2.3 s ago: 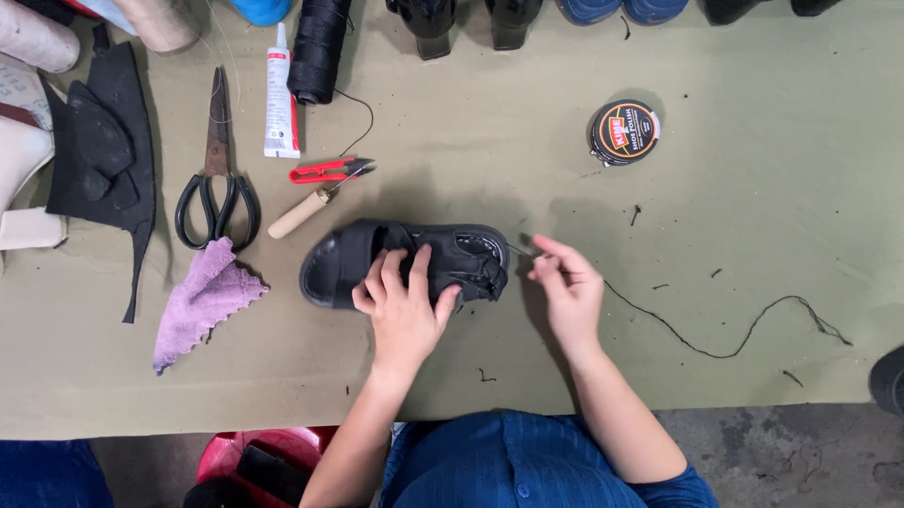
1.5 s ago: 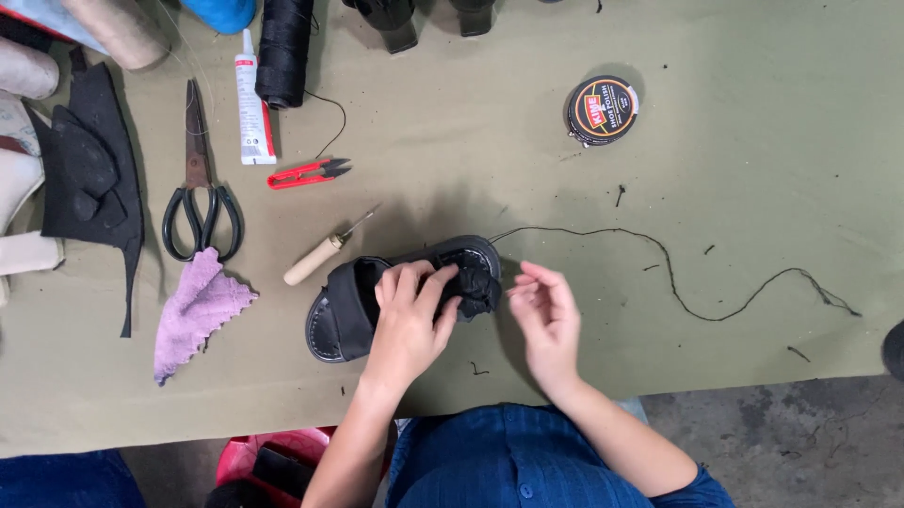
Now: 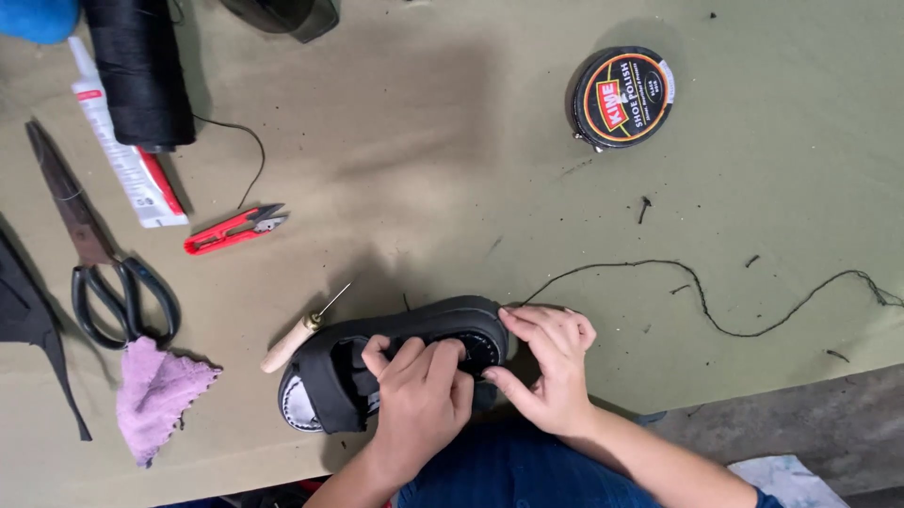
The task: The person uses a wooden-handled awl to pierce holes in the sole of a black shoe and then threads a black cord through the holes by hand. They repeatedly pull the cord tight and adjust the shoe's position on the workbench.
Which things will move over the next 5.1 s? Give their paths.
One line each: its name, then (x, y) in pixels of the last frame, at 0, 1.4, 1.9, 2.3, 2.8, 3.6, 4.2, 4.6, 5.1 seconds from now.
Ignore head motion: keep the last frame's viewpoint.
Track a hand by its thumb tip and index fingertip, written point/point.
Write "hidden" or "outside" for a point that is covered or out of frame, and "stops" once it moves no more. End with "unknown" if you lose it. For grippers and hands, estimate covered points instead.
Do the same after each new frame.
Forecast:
black sandal: (393, 360) (396, 375) (401, 380) (403, 380) (405, 376) (436, 400) (456, 371) stops
wooden-handled awl: (307, 327) (307, 327) (306, 342) (237, 362) (229, 360) (299, 360) (477, 406) (471, 398) (481, 395)
left hand: (439, 365)/(458, 361) (269, 368)/(253, 342) (289, 378)/(281, 357) (235, 404)/(229, 386) (239, 389)/(262, 364) (298, 396)/(304, 379) (458, 438)/(448, 415) (453, 432)/(440, 410) (458, 432)/(455, 401)
right hand: (486, 370)/(499, 318) (485, 369)/(506, 321) (415, 472)/(387, 421) (436, 418)/(393, 422) (428, 407)/(408, 410) (484, 432)/(490, 393) (508, 414)/(496, 391) (525, 422)/(490, 394) (515, 407)/(493, 394)

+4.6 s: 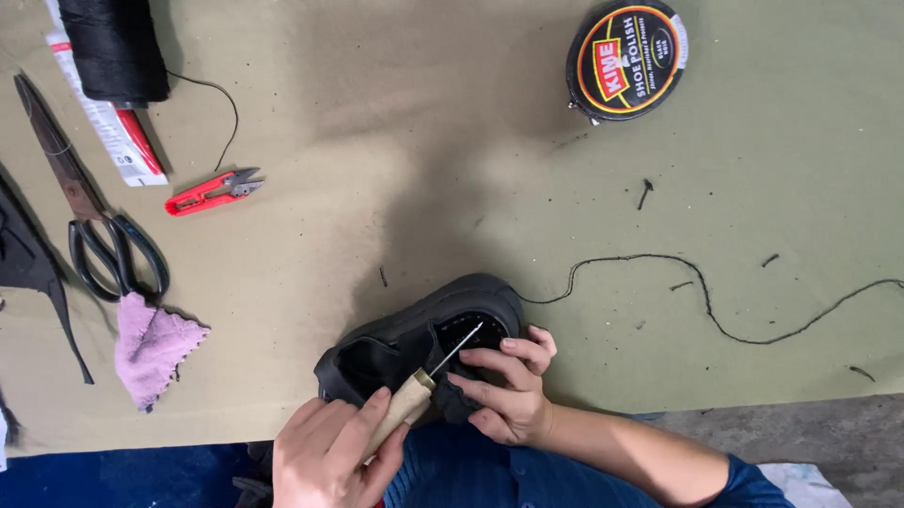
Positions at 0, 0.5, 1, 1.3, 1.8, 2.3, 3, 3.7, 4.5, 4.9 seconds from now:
black sandal: (418, 349) (416, 350) (416, 348) (416, 347) (412, 345) (410, 342) (411, 340) (410, 326) (323, 368) (333, 396)
wooden-handled awl: (417, 387) (428, 385) (440, 381) (443, 378) (437, 401) (438, 403) (449, 376) (456, 335) (429, 375) (426, 412)
left hand: (398, 419)/(384, 396) (405, 419)/(400, 389) (428, 417)/(408, 392) (428, 414)/(409, 384) (430, 445)/(401, 410) (435, 449)/(404, 411) (442, 417)/(417, 385) (445, 379)/(442, 327) (429, 401)/(413, 374) (428, 437)/(412, 419)
right hand: (478, 416)/(449, 382) (474, 398)/(453, 381) (475, 396)/(464, 381) (474, 395)/(464, 384) (474, 393)/(460, 386) (472, 390)/(459, 385) (474, 387)/(461, 384) (467, 376)/(462, 364) (430, 477)/(408, 434) (525, 472)/(488, 427)

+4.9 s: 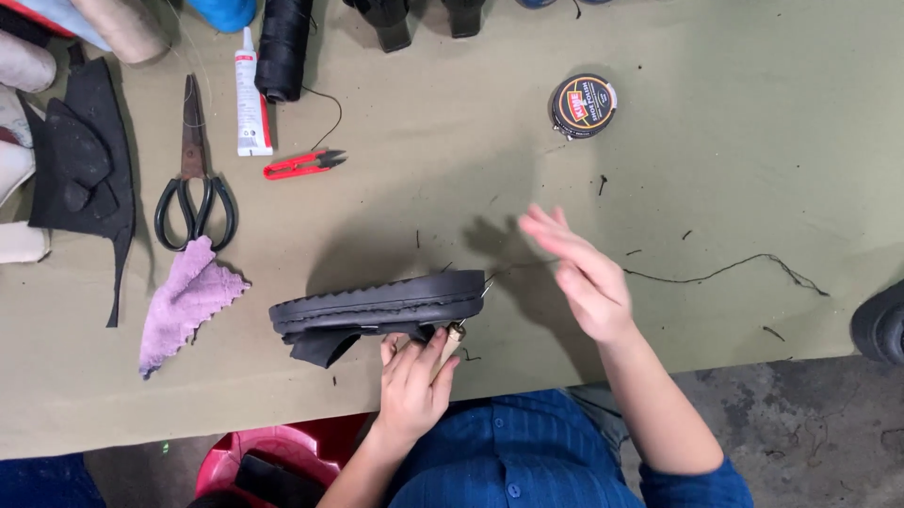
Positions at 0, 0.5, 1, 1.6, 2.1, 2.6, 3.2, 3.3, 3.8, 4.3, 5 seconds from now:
black sandal: (379, 308) (374, 294) (393, 297) (393, 276) (395, 267) (394, 273) (392, 274) (392, 274) (385, 266) (429, 234) (448, 224)
wooden-handled awl: (453, 336) (439, 334) (467, 332) (465, 314) (460, 299) (450, 311) (448, 315) (446, 315) (431, 299) (425, 263) (448, 245)
length of black cord: (661, 279) (658, 281) (672, 261) (646, 263) (643, 264) (642, 271) (639, 274) (639, 276) (634, 280) (614, 279) (614, 279)
left hand: (454, 357)/(443, 334) (437, 356)/(430, 329) (464, 351)/(462, 325) (461, 340)/(459, 307) (455, 323)/(455, 294) (445, 339)/(445, 303) (441, 344)/(441, 304) (439, 343)/(439, 306) (422, 327)/(422, 292) (407, 294)/(416, 251) (437, 284)/(435, 225)
right hand: (561, 271)/(535, 237) (542, 271)/(545, 284) (598, 217)/(592, 234) (541, 230)/(530, 227) (521, 257)/(509, 257) (505, 285)/(505, 269) (499, 301)/(511, 278) (499, 301)/(510, 276) (493, 278)/(507, 272) (488, 247)/(495, 185) (461, 207)/(506, 162)

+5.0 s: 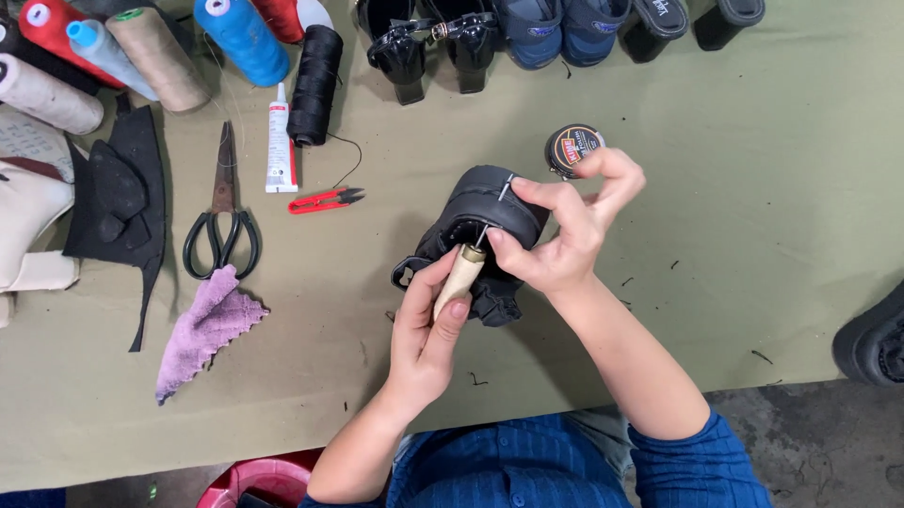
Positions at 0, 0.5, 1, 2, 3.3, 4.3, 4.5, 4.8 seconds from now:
black sandal: (470, 243) (462, 249) (459, 251) (455, 253) (489, 245) (493, 250) stops
wooden-handled awl: (469, 261) (464, 273) (462, 283) (455, 298) (442, 299) (478, 293) (474, 289) (460, 294)
left hand: (460, 296)/(457, 245) (459, 316)/(444, 266) (439, 321)/(460, 279) (429, 336)/(450, 297) (446, 335)/(435, 290) (474, 285)/(483, 298) (465, 284)/(468, 296) (457, 291)/(458, 302)
right hand: (483, 226)/(519, 190) (484, 234)/(508, 194) (484, 235)/(503, 195) (482, 235)/(501, 201) (545, 232)/(565, 186) (531, 249)/(550, 181) stops

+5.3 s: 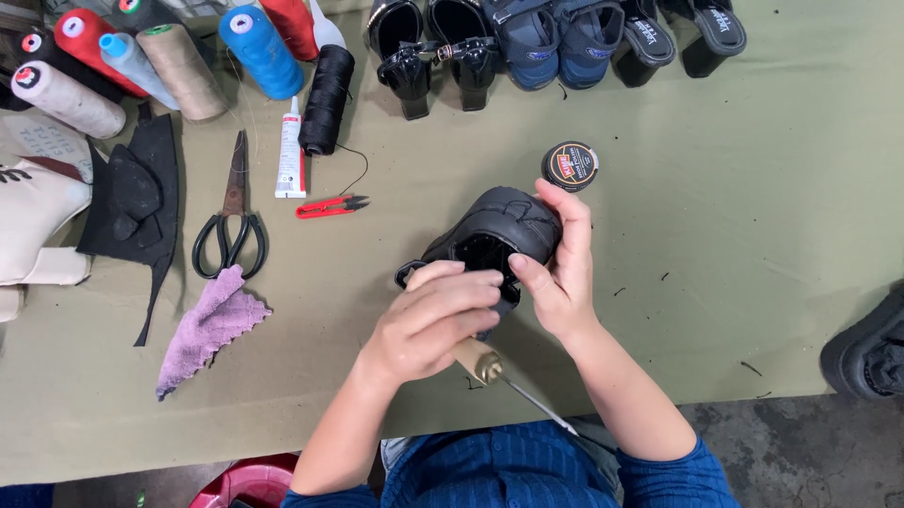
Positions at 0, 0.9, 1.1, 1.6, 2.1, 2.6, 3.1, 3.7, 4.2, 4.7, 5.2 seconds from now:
black sandal: (477, 251) (483, 262) (484, 261) (481, 255) (473, 258) (473, 265) (485, 280) (479, 298) (487, 290) (475, 290) (478, 290)
wooden-handled awl: (486, 365) (501, 295) (489, 275) (481, 259) (485, 254) (428, 227) (489, 219) (505, 239) (514, 247) (520, 251) (538, 266)
length of black cord: (520, 209) (520, 209) (520, 209) (520, 209) (520, 209) (520, 209) (545, 261) (558, 291) (555, 287) (567, 269) (593, 268)
left hand: (485, 331)/(499, 318) (459, 269)/(463, 278) (456, 258)/(449, 275) (443, 256)/(438, 268) (462, 250)/(449, 259) (447, 272)/(431, 279) (460, 244)/(469, 235) (502, 249)/(500, 249) (513, 248)/(511, 254) (512, 255)/(512, 253) (520, 261)/(522, 262)
right hand: (522, 255)/(550, 186) (518, 264)/(555, 190) (516, 264)/(554, 189) (514, 250)/(551, 179) (496, 256)/(543, 182) (499, 261)/(568, 184) (533, 260)/(585, 212) (554, 280)/(555, 260) (552, 270)/(548, 271) (604, 247)/(597, 253) (668, 256)/(667, 261)

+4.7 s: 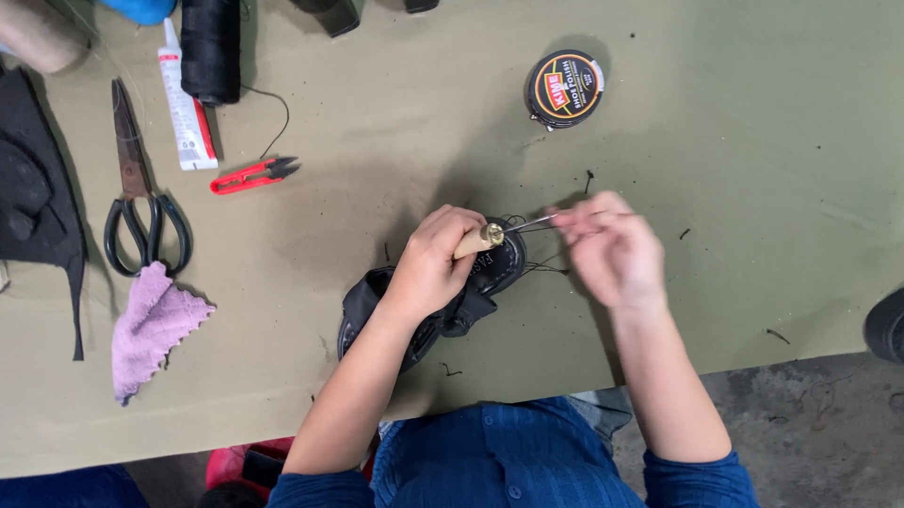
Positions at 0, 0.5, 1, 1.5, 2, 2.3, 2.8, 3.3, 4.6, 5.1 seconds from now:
black sandal: (431, 292) (433, 293) (440, 293) (440, 296) (448, 291) (451, 290) (455, 291) (451, 294) (375, 353) (377, 347)
wooden-handled awl: (487, 236) (511, 255) (528, 269) (533, 274) (543, 270) (540, 261) (511, 233) (469, 212) (387, 349) (337, 314)
length of black cord: (548, 260) (587, 243) (601, 235) (604, 225) (615, 218) (635, 218) (631, 206) stops
left hand: (478, 239)/(476, 242) (489, 248)/(489, 253) (507, 252)/(506, 264) (509, 259)/(516, 266) (521, 255)/(527, 261) (529, 255)/(530, 253) (511, 244)/(511, 240) (479, 228)/(476, 225) (335, 354)/(348, 356) (329, 320)/(342, 329)
right hand: (602, 216)/(592, 226) (689, 219)/(687, 224) (709, 194)/(708, 202) (711, 171)/(716, 184) (737, 172)/(733, 183) (763, 149)/(771, 162) (810, 181)/(814, 193) (509, 299)/(543, 247) (400, 375)/(450, 288) (411, 359)/(461, 266)

